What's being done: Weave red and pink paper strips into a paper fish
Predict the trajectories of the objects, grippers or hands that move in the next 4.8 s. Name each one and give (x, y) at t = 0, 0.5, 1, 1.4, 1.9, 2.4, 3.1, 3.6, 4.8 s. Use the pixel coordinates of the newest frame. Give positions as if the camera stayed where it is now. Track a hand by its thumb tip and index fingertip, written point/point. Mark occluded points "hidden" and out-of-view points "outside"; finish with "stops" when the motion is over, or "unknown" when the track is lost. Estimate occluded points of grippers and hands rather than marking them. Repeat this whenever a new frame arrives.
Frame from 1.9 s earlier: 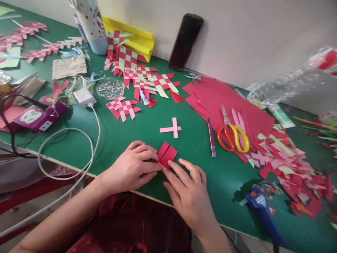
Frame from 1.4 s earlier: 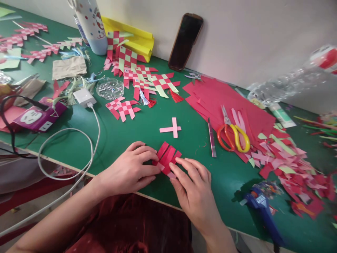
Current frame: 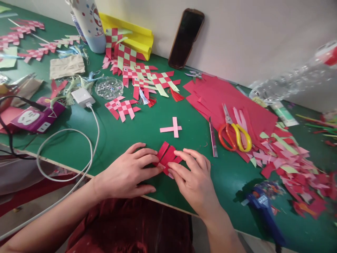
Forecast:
left hand: (155, 186)/(164, 170) (155, 187)/(167, 173) (155, 189)/(167, 176) (157, 193)/(166, 173) (156, 190)/(165, 173) (156, 190)/(164, 173) (156, 189)/(164, 172) (165, 172)/(162, 168) (157, 209)/(170, 177)
right hand: (173, 166)/(168, 165) (182, 169)/(177, 163) (174, 178)/(173, 174) (172, 177)/(172, 171) (168, 185)/(169, 176) (169, 185)/(173, 169) (173, 180)/(175, 169) (174, 178)/(173, 165) (174, 171)/(165, 164)

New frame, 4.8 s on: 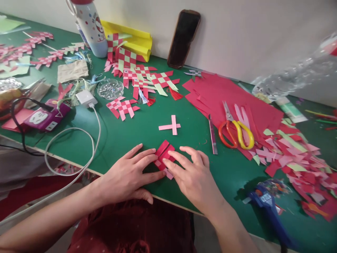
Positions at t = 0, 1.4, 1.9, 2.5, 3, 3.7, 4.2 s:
left hand: (154, 204)/(167, 173) (152, 204)/(168, 171) (153, 202)/(167, 169) (153, 201)/(166, 169) (153, 200)/(166, 169) (153, 202)/(161, 163) (153, 202)/(161, 163)
right hand: (172, 167)/(163, 161) (165, 164)/(164, 153) (170, 162)/(167, 158) (165, 165)/(167, 162) (167, 163)/(165, 163) (170, 161)/(162, 149) (164, 169)/(166, 167)

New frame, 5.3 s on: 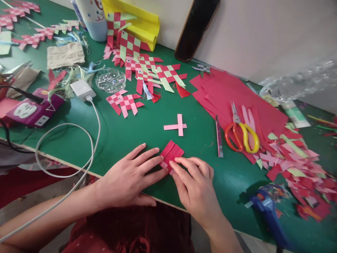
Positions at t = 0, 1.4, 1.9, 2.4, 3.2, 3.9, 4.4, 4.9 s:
left hand: (158, 205)/(169, 170) (157, 204)/(169, 170) (156, 206)/(172, 172) (157, 205)/(171, 172) (163, 224)/(171, 174) (167, 214)/(170, 172) (166, 216)/(174, 173) (164, 208)/(174, 173)
right hand: (175, 172)/(170, 163) (177, 175)/(169, 165) (177, 176)/(169, 164) (185, 183)/(177, 172) (178, 189)/(172, 176) (171, 157)/(172, 160) (171, 156)/(173, 160) (175, 155)/(175, 158)

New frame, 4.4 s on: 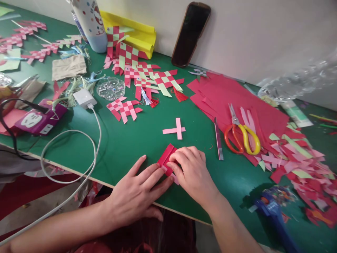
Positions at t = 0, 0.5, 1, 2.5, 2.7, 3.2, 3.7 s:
folded pink paper strip: (179, 129) (179, 129) (179, 129) (179, 129) (179, 129) (183, 129) (197, 141)
left hand: (166, 221)/(174, 177) (165, 213)/(173, 177) (161, 212)/(173, 178) (161, 208)/(175, 181) (163, 206)/(175, 179) (161, 198)/(174, 180) (160, 192)/(173, 178)
right hand: (170, 160)/(172, 163) (174, 158)/(174, 162) (171, 164)/(175, 167) (191, 164)/(182, 155) (186, 137)/(185, 128) (183, 124)/(183, 122) (200, 138)/(203, 137)

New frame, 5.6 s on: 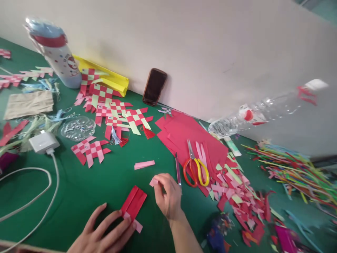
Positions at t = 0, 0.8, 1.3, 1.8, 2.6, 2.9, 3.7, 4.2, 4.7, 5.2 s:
red and pink woven paper piece: (133, 205) (130, 208) (130, 207) (130, 206) (128, 207) (125, 212) (131, 208) (134, 205) stops
folded pink paper strip: (154, 181) (148, 172) (148, 172) (150, 191) hidden hidden (153, 180) (153, 180) (151, 184) (146, 193)
left hand: (126, 245)/(135, 230) outside/(133, 230) outside/(132, 227) (117, 252)/(131, 226) (119, 245)/(131, 226) stops
right hand: (157, 182)/(153, 181) (161, 180)/(160, 168) (147, 175)/(152, 169) (147, 192)/(145, 187) (131, 195)/(127, 186) (126, 207)/(125, 212) (131, 215)/(123, 217) (144, 209)/(133, 204) (155, 186)/(153, 185) (148, 189)/(146, 190)

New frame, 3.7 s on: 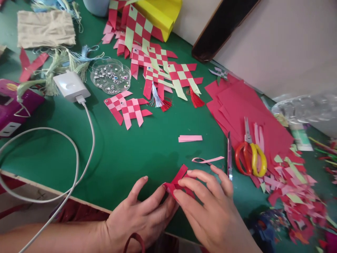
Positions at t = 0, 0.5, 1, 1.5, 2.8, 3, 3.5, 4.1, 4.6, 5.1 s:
folded pink paper strip: (207, 160) (207, 160) (207, 165) (200, 174) (194, 173) (191, 174) (186, 175) (191, 174) (194, 173) (195, 176)
right hand: (187, 196)/(174, 194) (204, 194)/(191, 185) (214, 169)/(209, 167) (206, 171)/(200, 171) (201, 167)/(194, 171) (199, 169)/(193, 175) (191, 173)/(187, 178) (197, 168)/(190, 172) (202, 167)/(193, 160) (186, 176)/(181, 178)

